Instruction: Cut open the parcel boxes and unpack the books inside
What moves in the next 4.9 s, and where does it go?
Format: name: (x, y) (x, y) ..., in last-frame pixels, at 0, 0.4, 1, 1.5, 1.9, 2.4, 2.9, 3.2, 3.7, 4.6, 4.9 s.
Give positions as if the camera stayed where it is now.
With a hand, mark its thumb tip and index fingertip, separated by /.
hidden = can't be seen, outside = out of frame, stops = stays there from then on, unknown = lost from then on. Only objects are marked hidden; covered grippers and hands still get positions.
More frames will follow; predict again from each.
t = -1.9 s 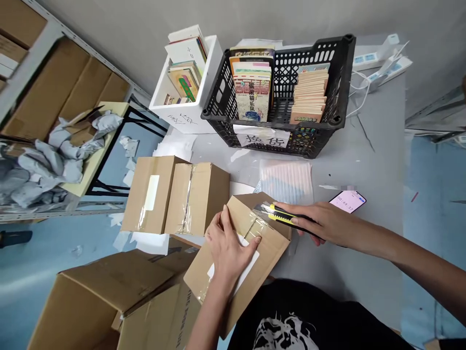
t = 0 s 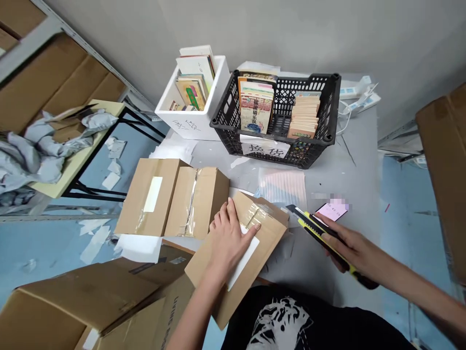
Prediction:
small cardboard box with white label: (237, 255) (242, 265) (274, 234) (273, 227) (276, 221) (281, 218) (283, 218) (284, 225) (292, 235) (298, 237) (293, 238)
yellow and black utility knife: (331, 245) (288, 270) (298, 196) (279, 192) (282, 183) (290, 185) (298, 204) (300, 222) (303, 270) (336, 316) (318, 300)
left hand: (255, 223)/(232, 198) (228, 229)/(228, 228) (256, 215)/(241, 193) (266, 211)/(261, 190) (271, 206)/(267, 185) (277, 204)/(274, 185) (277, 204)/(273, 185) (280, 209)/(279, 191) (287, 219)/(286, 200) (294, 203)/(294, 185) (289, 201)/(282, 191)
right hand: (319, 234)/(306, 225) (289, 266)/(286, 246) (299, 209)/(301, 208) (283, 209)/(284, 184) (286, 201)/(288, 175) (294, 200)/(297, 179) (310, 224)/(299, 197) (311, 244)/(303, 215) (315, 299)/(307, 262) (352, 330)/(333, 312) (329, 302)/(314, 284)

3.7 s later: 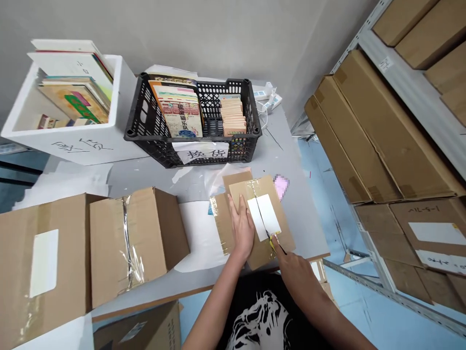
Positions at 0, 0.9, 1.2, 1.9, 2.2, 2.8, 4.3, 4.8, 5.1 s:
small cardboard box with white label: (256, 222) (261, 221) (257, 224) (204, 228) (200, 227) (206, 207) (216, 213) stops
yellow and black utility knife: (274, 246) (308, 268) (294, 264) (233, 218) (239, 212) (236, 195) (247, 194) (242, 187) (245, 188)
left hand: (247, 210)/(242, 193) (249, 194)/(244, 178) (243, 193)/(235, 187) (193, 256)/(146, 242) (237, 245)/(190, 202) (197, 192)/(186, 170) (207, 204)/(192, 188) (210, 204)/(195, 189) (213, 203)/(201, 188)
right hand: (289, 262)/(274, 238) (316, 267)/(303, 264) (297, 258)/(285, 252) (236, 205)/(231, 211) (235, 200)/(229, 205) (250, 206)/(234, 186) (261, 201)/(243, 188) (258, 197)/(238, 184) (263, 195)/(242, 183)

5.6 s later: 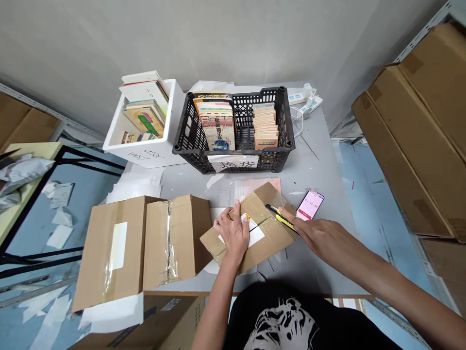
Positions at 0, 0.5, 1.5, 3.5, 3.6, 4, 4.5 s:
small cardboard box with white label: (248, 230) (248, 230) (250, 231) (244, 240) (242, 240) (250, 249) (241, 262)
yellow and black utility knife: (284, 220) (293, 227) (311, 250) (313, 287) stops
left hand: (242, 217)/(234, 201) (241, 214)/(234, 199) (244, 213)/(238, 198) (223, 233)/(229, 227) (219, 231)/(224, 228) (221, 248)/(229, 238) (195, 241)/(196, 245)
right hand: (302, 229)/(280, 210) (309, 239)/(288, 218) (332, 267)/(309, 240) unknown

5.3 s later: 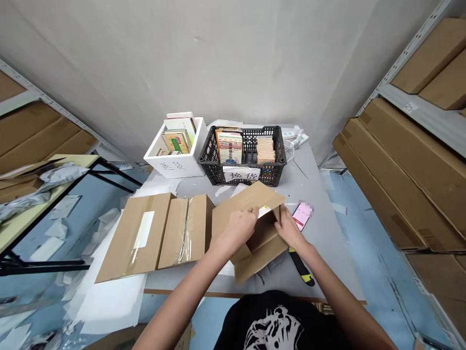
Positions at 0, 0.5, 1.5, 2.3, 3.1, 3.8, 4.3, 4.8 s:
small cardboard box with white label: (250, 228) (258, 244) (261, 261) (268, 249) (268, 232) (274, 250) (244, 237) (246, 234)
left hand: (247, 220)/(256, 210) (266, 274)/(272, 262) (242, 223)/(239, 219) (242, 252)/(237, 238) (245, 249)/(235, 231) (237, 227)/(237, 202) (201, 224)/(210, 220) (190, 252)/(199, 238)
right hand: (276, 222)/(277, 204) (303, 273)/(295, 259) (256, 219)/(263, 223) (257, 205)/(263, 201) (275, 187)/(277, 195) unknown

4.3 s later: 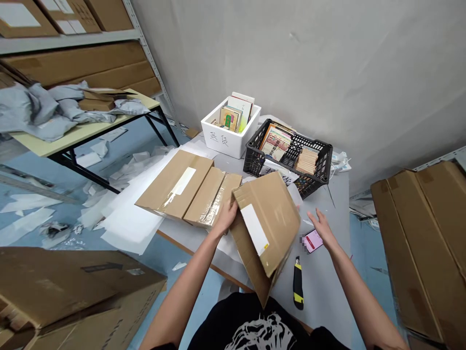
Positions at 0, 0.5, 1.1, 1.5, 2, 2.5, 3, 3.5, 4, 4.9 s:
small cardboard box with white label: (266, 228) (260, 228) (230, 234) (227, 233) (219, 238) (220, 183) (247, 153) (250, 147) (254, 143) (254, 143)
small cardboard box with clear tape: (213, 198) (213, 198) (213, 198) (213, 198) (213, 198) (213, 198) (213, 198) (213, 198) (216, 200) (265, 235)
translucent plastic bag: (294, 194) (294, 194) (294, 194) (286, 193) (278, 204) stops
left hand: (242, 198)/(246, 199) (219, 218)/(226, 210) (198, 222)/(198, 217) (193, 221)/(195, 219) (181, 224)/(183, 223) (170, 169)/(172, 165) (222, 133)/(219, 128) (214, 128)/(214, 123) (203, 202)/(198, 195) (258, 221)/(254, 213)
right hand: (306, 213)/(311, 208) (269, 235)/(280, 227) (294, 237)/(301, 232) (285, 199)/(284, 191) (274, 204)/(270, 206) (283, 192)/(275, 196) (285, 164)/(290, 161) (285, 157)/(286, 153) (228, 204)/(233, 200) unknown

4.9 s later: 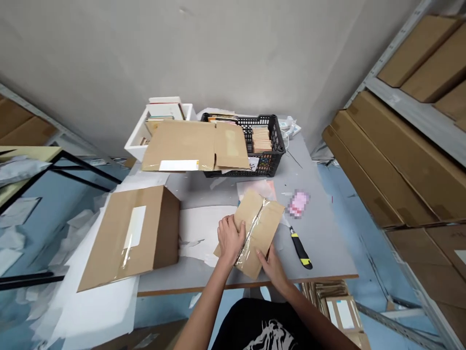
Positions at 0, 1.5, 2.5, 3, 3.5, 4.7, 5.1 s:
yellow and black utility knife: (300, 249) (280, 193) (277, 191) (277, 193) (281, 196) (271, 212) (239, 195)
small cardboard box with clear tape: (252, 231) (259, 219) (256, 218) (255, 219) (256, 221) (249, 227) (235, 220)
left hand: (239, 222)/(233, 216) (250, 224)/(235, 214) (249, 225)/(234, 215) (249, 225)/(235, 216) (250, 225)/(235, 217) (232, 231)/(231, 237) (231, 230)/(219, 224)

